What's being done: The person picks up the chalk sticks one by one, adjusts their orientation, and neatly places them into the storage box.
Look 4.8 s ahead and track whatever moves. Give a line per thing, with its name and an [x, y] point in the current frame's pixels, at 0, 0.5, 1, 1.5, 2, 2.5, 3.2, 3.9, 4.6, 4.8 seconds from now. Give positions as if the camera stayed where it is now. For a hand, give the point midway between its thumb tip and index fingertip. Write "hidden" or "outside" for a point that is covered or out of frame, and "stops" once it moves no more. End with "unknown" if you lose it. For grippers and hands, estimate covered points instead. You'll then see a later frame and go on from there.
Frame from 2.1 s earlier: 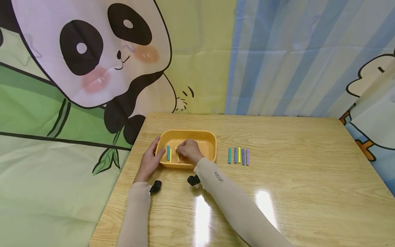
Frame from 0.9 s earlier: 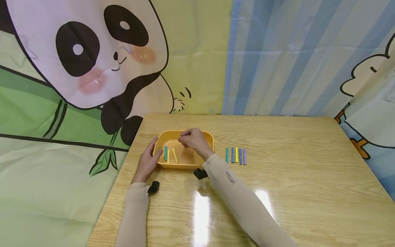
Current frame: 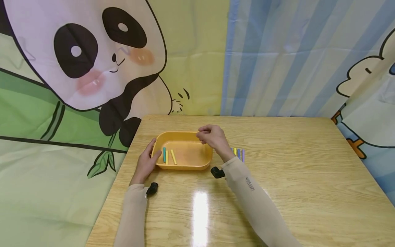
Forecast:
right hand: [195, 133] [209, 135] [223, 139] [236, 143] [242, 147] [243, 152] [242, 155] [242, 156] [243, 152] [241, 151]

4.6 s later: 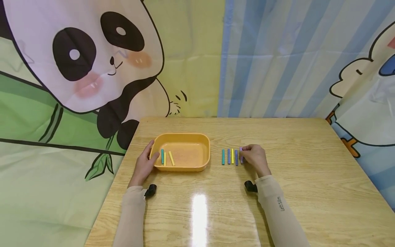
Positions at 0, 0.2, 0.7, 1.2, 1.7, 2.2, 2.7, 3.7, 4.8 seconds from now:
purple chalk stick: [241, 156] [239, 155] [232, 152] [223, 149] [213, 144] [204, 143] [194, 145] [180, 152] [175, 158]
right hand: [240, 152] [238, 151] [231, 149] [220, 145] [211, 141] [201, 140] [191, 142] [177, 151] [177, 154]

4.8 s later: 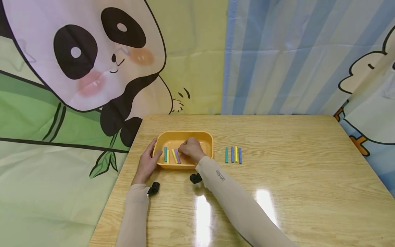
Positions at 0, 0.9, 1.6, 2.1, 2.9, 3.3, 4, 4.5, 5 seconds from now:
right hand: [180, 152] [182, 143] [191, 135] [201, 134] [229, 137] [238, 141] [240, 152] stops

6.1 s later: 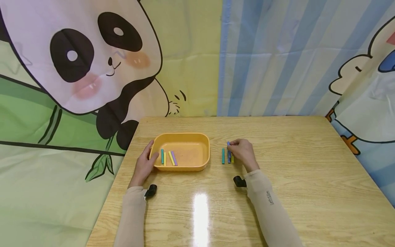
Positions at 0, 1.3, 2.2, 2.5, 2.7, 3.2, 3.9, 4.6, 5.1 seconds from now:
blue chalk stick: [229, 150] [204, 142] [187, 150] [184, 151] [181, 153] [178, 156] stops
right hand: [228, 147] [201, 139] [184, 148] [181, 149] [179, 150] [176, 153] [176, 152] [180, 145] [185, 140]

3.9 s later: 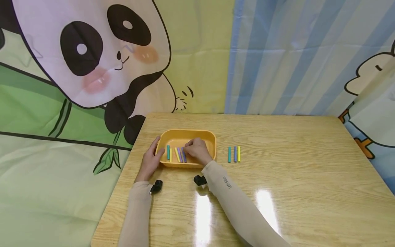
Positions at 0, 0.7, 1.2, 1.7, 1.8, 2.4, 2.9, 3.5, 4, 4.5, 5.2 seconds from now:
right hand: [182, 149] [186, 142] [192, 137] [206, 134] [211, 134] [235, 143] [239, 150] [239, 153] [239, 153] [238, 152] [238, 149]

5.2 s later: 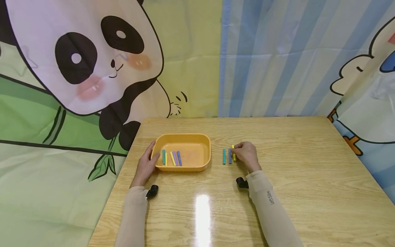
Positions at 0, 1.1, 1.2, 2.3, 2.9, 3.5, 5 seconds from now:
yellow chalk stick: [234, 153] [225, 146] [225, 145] [207, 142] [199, 144] [190, 147] [182, 157]
right hand: [232, 151] [223, 143] [222, 142] [204, 140] [196, 142] [187, 146] [181, 155]

